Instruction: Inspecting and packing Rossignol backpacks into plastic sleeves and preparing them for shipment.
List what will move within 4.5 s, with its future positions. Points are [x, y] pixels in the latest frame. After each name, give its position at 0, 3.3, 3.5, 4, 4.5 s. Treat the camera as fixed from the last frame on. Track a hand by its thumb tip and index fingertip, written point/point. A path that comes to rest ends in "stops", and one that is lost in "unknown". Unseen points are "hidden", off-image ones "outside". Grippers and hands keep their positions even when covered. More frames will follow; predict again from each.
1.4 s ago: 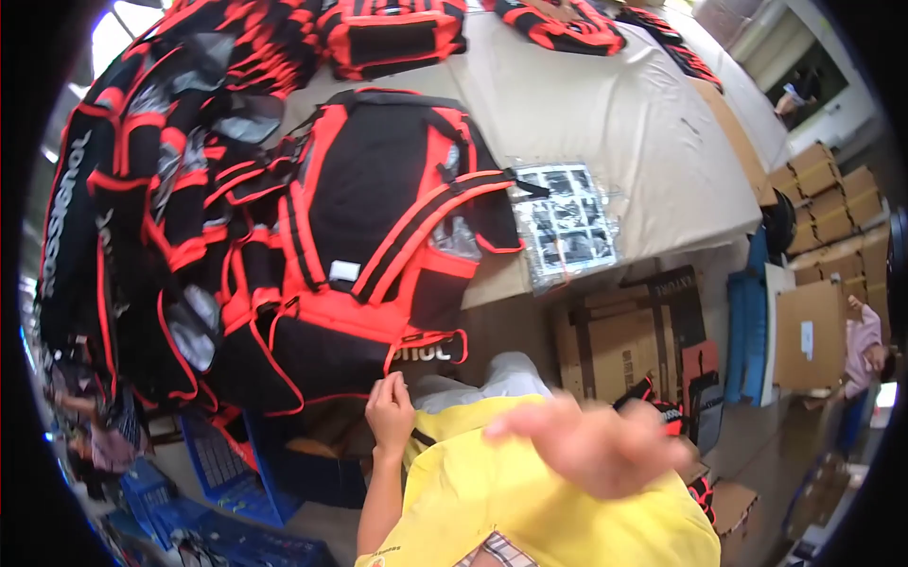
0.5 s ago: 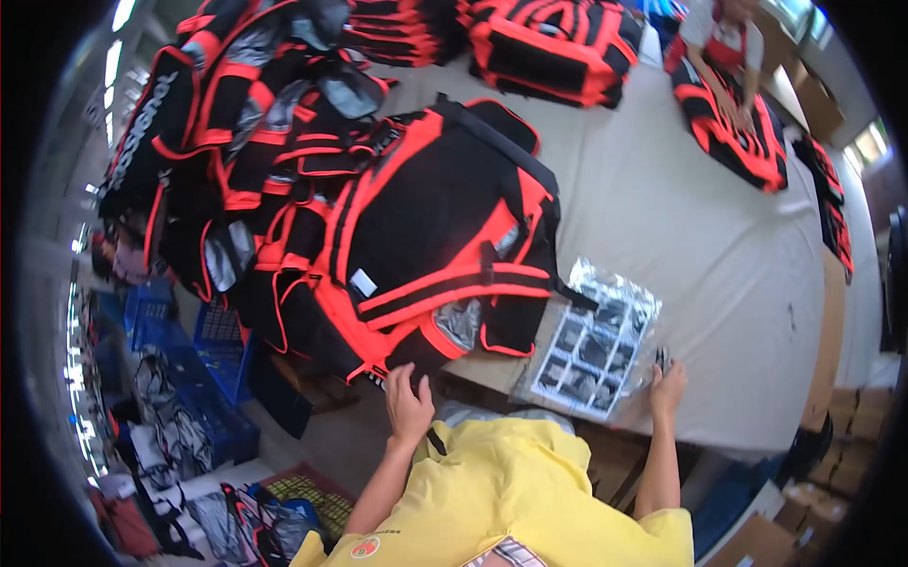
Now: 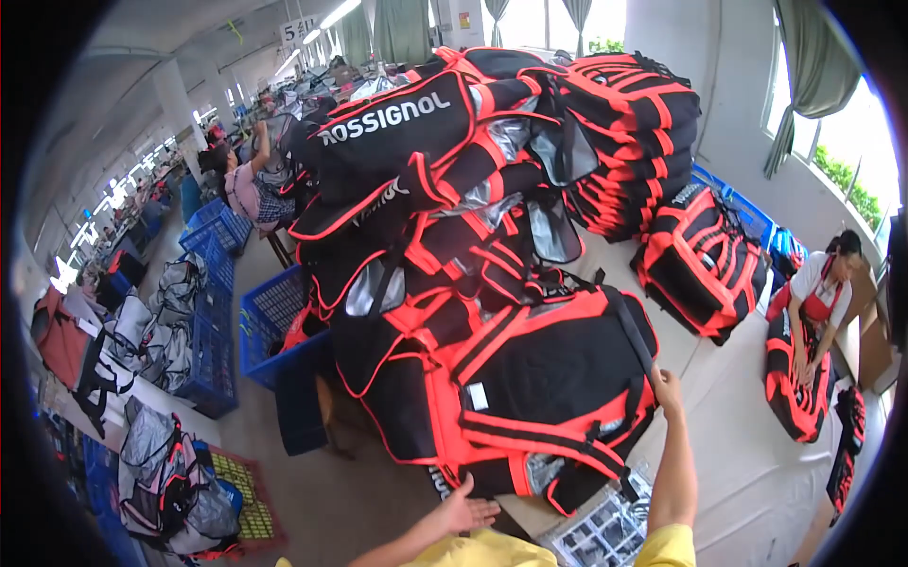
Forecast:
black and red Rossignol backpack: [532, 390] [608, 436] [612, 440] [608, 435] [605, 460]
left hand: [468, 473]/[485, 502] [520, 488]/[554, 474] [526, 491]/[559, 476] [527, 494]/[559, 484] [530, 520]/[557, 512]

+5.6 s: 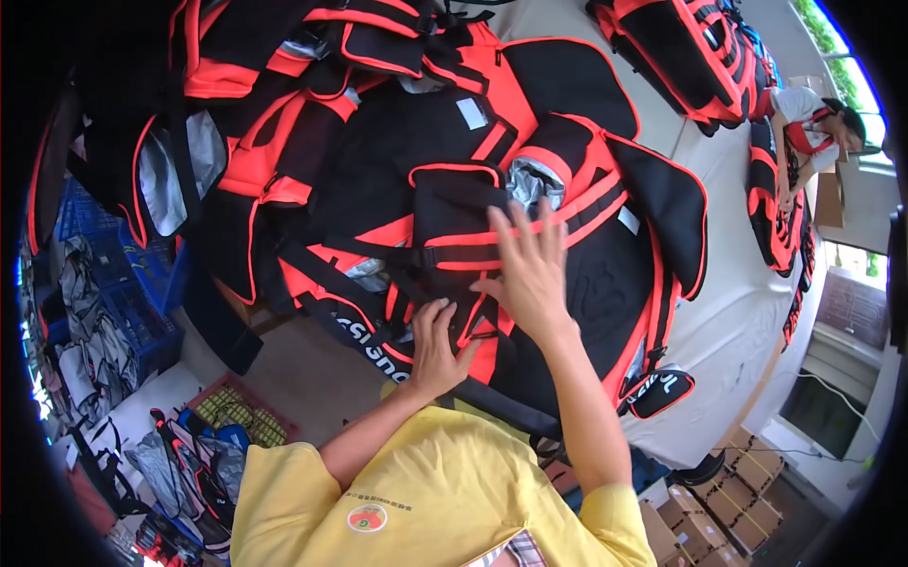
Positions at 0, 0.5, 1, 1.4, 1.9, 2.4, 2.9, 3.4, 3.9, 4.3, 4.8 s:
black and red Rossignol backpack: [560, 276] [564, 286] [572, 301] [583, 286] [568, 282] [566, 287] [572, 264] [589, 271] [583, 271] [588, 274] [585, 300]
left hand: [477, 343]/[453, 304] [464, 360]/[464, 347] [509, 304]/[471, 275] [434, 326]/[416, 307] [417, 313]/[414, 299] [410, 313]/[405, 303] [383, 261]/[390, 261] [332, 274]/[338, 292] [346, 252]/[338, 248] [361, 255]/[346, 231] [421, 300]/[431, 279]
right hand: [484, 276]/[499, 214] [583, 356]/[572, 345] [583, 416]/[604, 396] [493, 306]/[501, 274] [583, 358]/[610, 332] [645, 353]/[651, 343] [488, 325]/[512, 313] [551, 357]/[581, 368] [519, 329]/[539, 338] [502, 321]/[515, 324] [668, 403]/[670, 397]

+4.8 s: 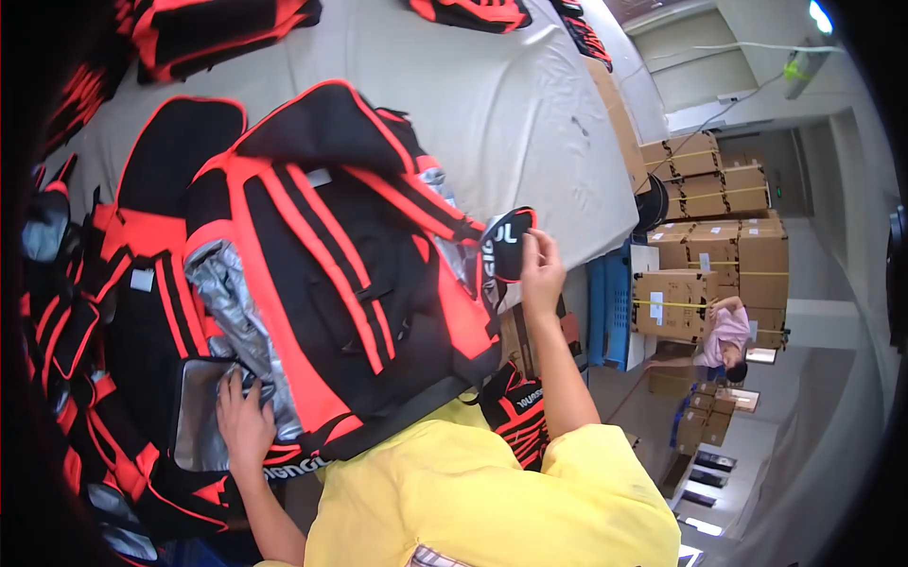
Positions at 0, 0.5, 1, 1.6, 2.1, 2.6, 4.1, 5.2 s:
black and red Rossignol backpack: [348, 269] [324, 274] [338, 278] [292, 294] [298, 279] stops
small metal thread snips: hidden [511, 256] [565, 219] [267, 370] hidden hidden hidden hidden
left hand: [267, 405]/[257, 384] [245, 401]/[237, 387] [296, 385]/[278, 369] [304, 386]/[278, 367] [310, 386]/[288, 369] [305, 385]/[287, 369] [282, 387]/[279, 381] [283, 383]/[283, 378]
right hand: [531, 242]/[530, 233] [473, 265]/[466, 259] [558, 223]/[557, 226] [282, 354]/[273, 347] [290, 353]/[282, 349] [289, 357]/[285, 354] [292, 369]/[290, 359] [287, 366]/[292, 357]

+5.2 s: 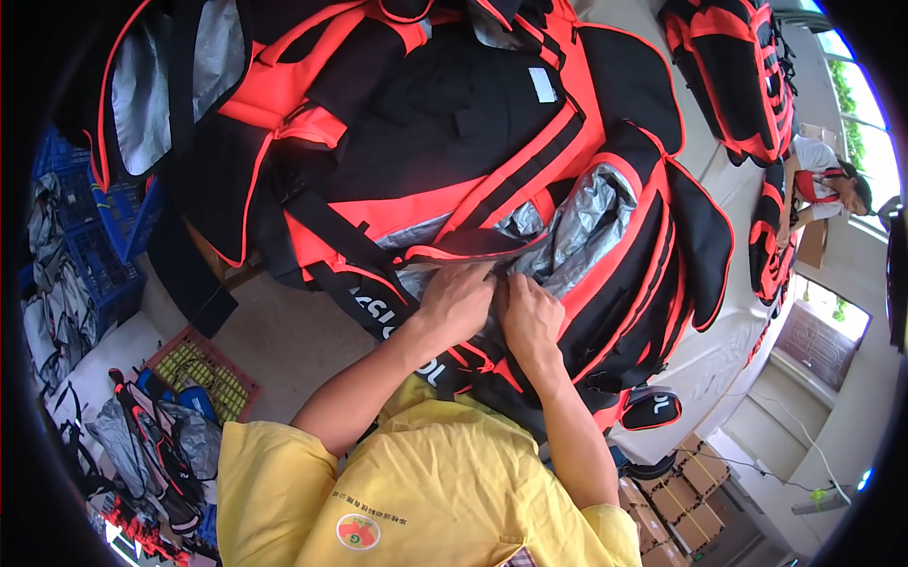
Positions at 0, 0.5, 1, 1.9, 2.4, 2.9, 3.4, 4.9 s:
black and red Rossignol backpack: [610, 283] [610, 283] [615, 282] [622, 280] [621, 266] [635, 276] [614, 297] [575, 289]
left hand: [487, 290]/[486, 285] [491, 294]/[509, 267] unknown
right hand: [503, 285]/[513, 287] [619, 378]/[619, 363] [661, 427]/[660, 417] [701, 389]/[703, 383] [622, 283]/[634, 266] [666, 271]/[665, 248] [661, 270]/[657, 255] [714, 538]/[730, 525]

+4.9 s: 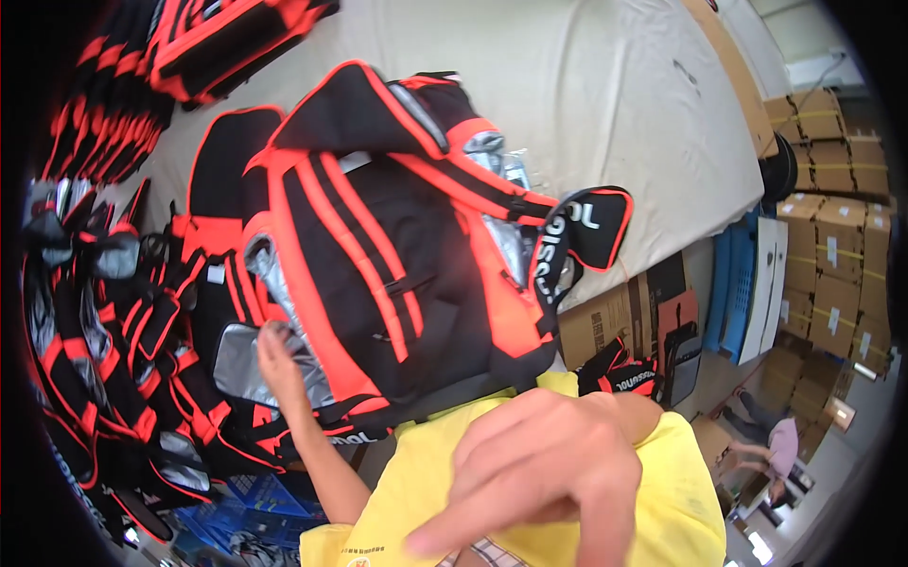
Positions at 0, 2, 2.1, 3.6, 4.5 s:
black and red Rossignol backpack: [390, 269] [386, 228] [379, 226] [398, 222] [388, 217]
left hand: [269, 332]/[272, 322] [374, 224]/[335, 199] [382, 223]/[344, 197] [368, 87]/[361, 77] [392, 90]/[393, 87]
right hand: outside [389, 47]/[414, 38] outside [419, 133]/[436, 108] [413, 136]/[428, 110]

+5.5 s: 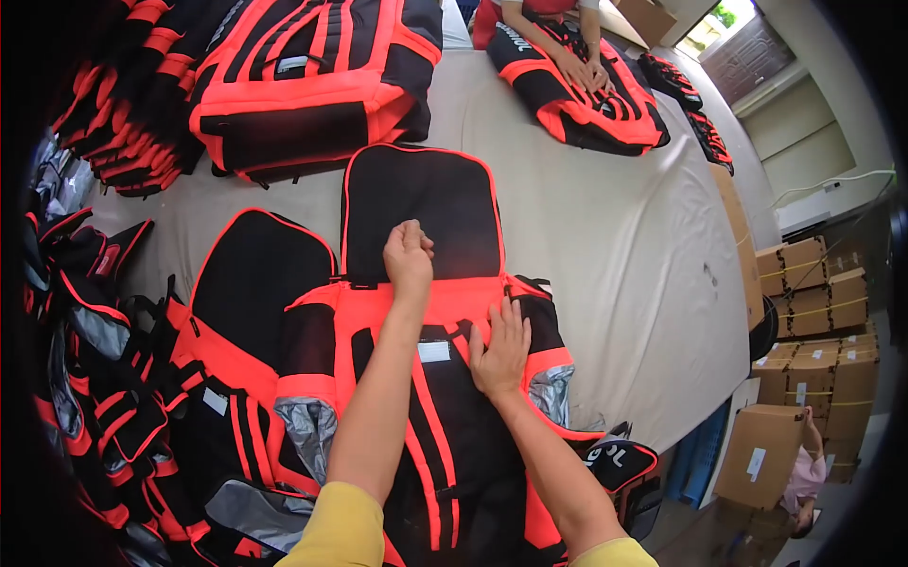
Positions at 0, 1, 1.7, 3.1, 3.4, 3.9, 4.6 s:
black and red Rossignol backpack: [440, 411] [433, 434] [424, 437] [431, 485] [447, 474] [449, 422] [441, 486]
small metal thread snips: hidden hidden hidden hidden hidden [611, 426] [454, 381]
left hand: [416, 221]/[427, 229] [356, 419]/[378, 404] [366, 412]/[385, 396] [399, 424]/[396, 421] [371, 394]/[369, 396] [350, 325]/[341, 308] [380, 379]/[380, 373]
right hand: [475, 329]/[495, 307] [476, 345]/[492, 324] [467, 322]/[477, 302] [641, 393]/[652, 380] [602, 432]/[626, 419] [603, 432]/[607, 431] [454, 397]/[451, 389]

